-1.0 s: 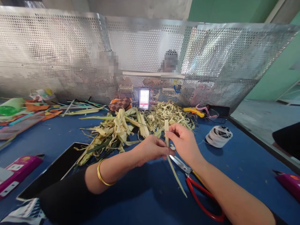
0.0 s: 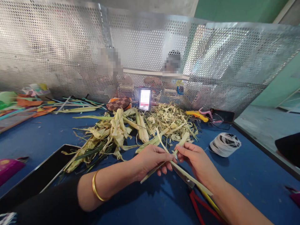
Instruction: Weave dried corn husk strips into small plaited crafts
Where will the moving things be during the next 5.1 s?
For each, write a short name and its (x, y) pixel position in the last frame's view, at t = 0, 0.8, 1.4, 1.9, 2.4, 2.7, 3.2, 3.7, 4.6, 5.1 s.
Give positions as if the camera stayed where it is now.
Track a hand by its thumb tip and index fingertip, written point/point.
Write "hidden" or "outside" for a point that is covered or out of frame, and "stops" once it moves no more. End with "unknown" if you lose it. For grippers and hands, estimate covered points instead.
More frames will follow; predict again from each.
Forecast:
plaited corn husk strips: (172, 159) (170, 153) (166, 153) (164, 149) (173, 161) (173, 163) (172, 157) (170, 151) (171, 153) (170, 150)
left hand: (177, 157)/(175, 164) (174, 152)/(170, 158) (172, 152)/(171, 154) (169, 152)/(168, 151) (180, 161)/(175, 168) (177, 165)/(171, 170) (176, 152)/(171, 163) (174, 150)/(172, 153) (175, 150)/(173, 156) (172, 146)/(170, 151)
right hand: (174, 145)/(178, 156) (176, 151)/(177, 159) (170, 164)/(160, 163) (175, 162)/(164, 154) (173, 150)/(173, 158) (175, 148)/(178, 157) (183, 141)/(177, 149) (180, 151)/(179, 155) (181, 152)/(176, 156) (178, 152)/(177, 153)

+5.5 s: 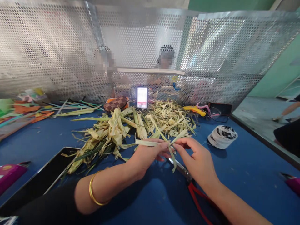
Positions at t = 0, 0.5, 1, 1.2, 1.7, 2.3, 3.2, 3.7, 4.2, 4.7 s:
plaited corn husk strips: (169, 146) (171, 152) (167, 157) (169, 156) (168, 147) (175, 138) (169, 148) (165, 143) (169, 149) (165, 144)
left hand: (172, 143)/(171, 148) (175, 154)/(172, 158) (172, 168)/(172, 173) (173, 168)/(173, 173) (169, 142)/(172, 152) (161, 134)/(159, 137) (171, 147)/(170, 152) (167, 141)/(168, 143) (172, 146)/(172, 150) (167, 139)/(167, 146)
right hand: (175, 145)/(174, 145) (175, 144)/(176, 151) (167, 152)/(167, 156) (170, 149)/(170, 156) (177, 141)/(174, 141) (181, 140)/(178, 143) (175, 147)/(176, 151) (176, 146)/(173, 142) (172, 149)/(168, 152) (168, 151)/(167, 161)

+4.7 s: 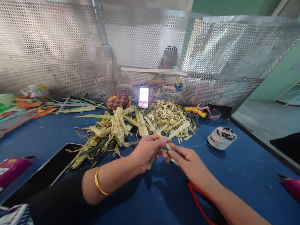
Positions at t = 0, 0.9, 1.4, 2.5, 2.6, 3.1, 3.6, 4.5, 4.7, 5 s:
plaited corn husk strips: (166, 142) (169, 150) (159, 144) (168, 147) (169, 147) (164, 143) (172, 149) (169, 145) stops
left hand: (168, 138)/(169, 144) (170, 148)/(172, 155) (161, 137)/(167, 140) (170, 141)/(174, 148) (171, 145)/(175, 148) (168, 140)/(167, 143) (173, 150)/(173, 154) (170, 143)/(166, 146) (167, 140)/(164, 142) (168, 140)/(165, 141)
right hand: (170, 149)/(168, 159) (177, 154)/(174, 155) (167, 160)/(162, 156) (174, 144)/(176, 151) (173, 144)/(175, 150) (167, 153)/(168, 150) (178, 147)/(173, 148) (176, 144)/(177, 137) (181, 144)/(181, 142) (181, 153)/(176, 155)

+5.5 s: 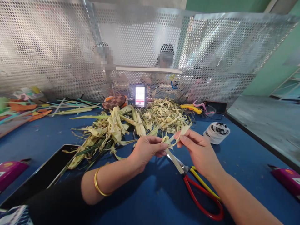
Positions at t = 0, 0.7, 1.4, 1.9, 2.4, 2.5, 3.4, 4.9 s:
plaited corn husk strips: (169, 144) (168, 145) (168, 146) (171, 157) (173, 164) (173, 162) (167, 150) (164, 147)
left hand: (171, 145)/(167, 146) (167, 145)/(166, 146) (167, 149)/(166, 151) (170, 158)/(170, 163) (177, 173)/(175, 175) (179, 169)/(174, 173) (174, 152)/(168, 157) (169, 143)/(166, 145)
right hand: (179, 137)/(177, 142) (171, 149)/(177, 156) (171, 149)/(176, 157) (169, 146)/(171, 152) (176, 136)/(176, 143) (175, 137)/(174, 144) (175, 144)/(173, 147) (159, 171)/(156, 170)

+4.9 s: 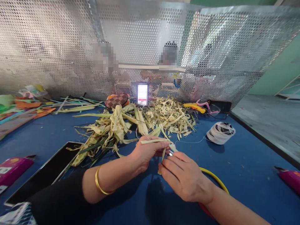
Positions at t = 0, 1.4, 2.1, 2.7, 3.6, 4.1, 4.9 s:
plaited corn husk strips: (167, 146) (175, 161) (173, 161) (171, 152) (168, 146) (165, 140) (166, 144)
left hand: (173, 142)/(169, 145) (181, 159)/(174, 170) (179, 160)/(175, 167) (176, 150)/(173, 157) (172, 146)/(170, 143) (166, 137)/(169, 139) (172, 142)/(168, 146)
right hand: (162, 171)/(158, 169) (171, 146)/(169, 149) (171, 145)/(170, 148) (178, 145)/(179, 152) (168, 167)/(160, 163) (172, 147)/(173, 146) (179, 152)/(184, 162)

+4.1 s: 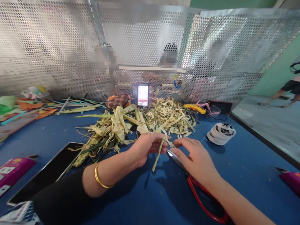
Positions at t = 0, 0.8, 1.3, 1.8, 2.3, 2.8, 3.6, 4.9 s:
plaited corn husk strips: (165, 141) (166, 144) (169, 147) (172, 163) (173, 165) (171, 154) (171, 145) (167, 147)
left hand: (167, 137)/(169, 139) (172, 142)/(168, 146) (174, 146)/(170, 151) (181, 169)/(182, 174) (181, 174)/(183, 178) (178, 152)/(175, 160) (174, 144)/(174, 147) (172, 141)/(168, 145)
right hand: (172, 148)/(173, 147) (179, 153)/(184, 162) (175, 158)/(180, 168) (168, 150)/(170, 154) (169, 147)/(173, 155) (179, 150)/(182, 157) (196, 136)/(190, 137) (173, 150)/(173, 156)

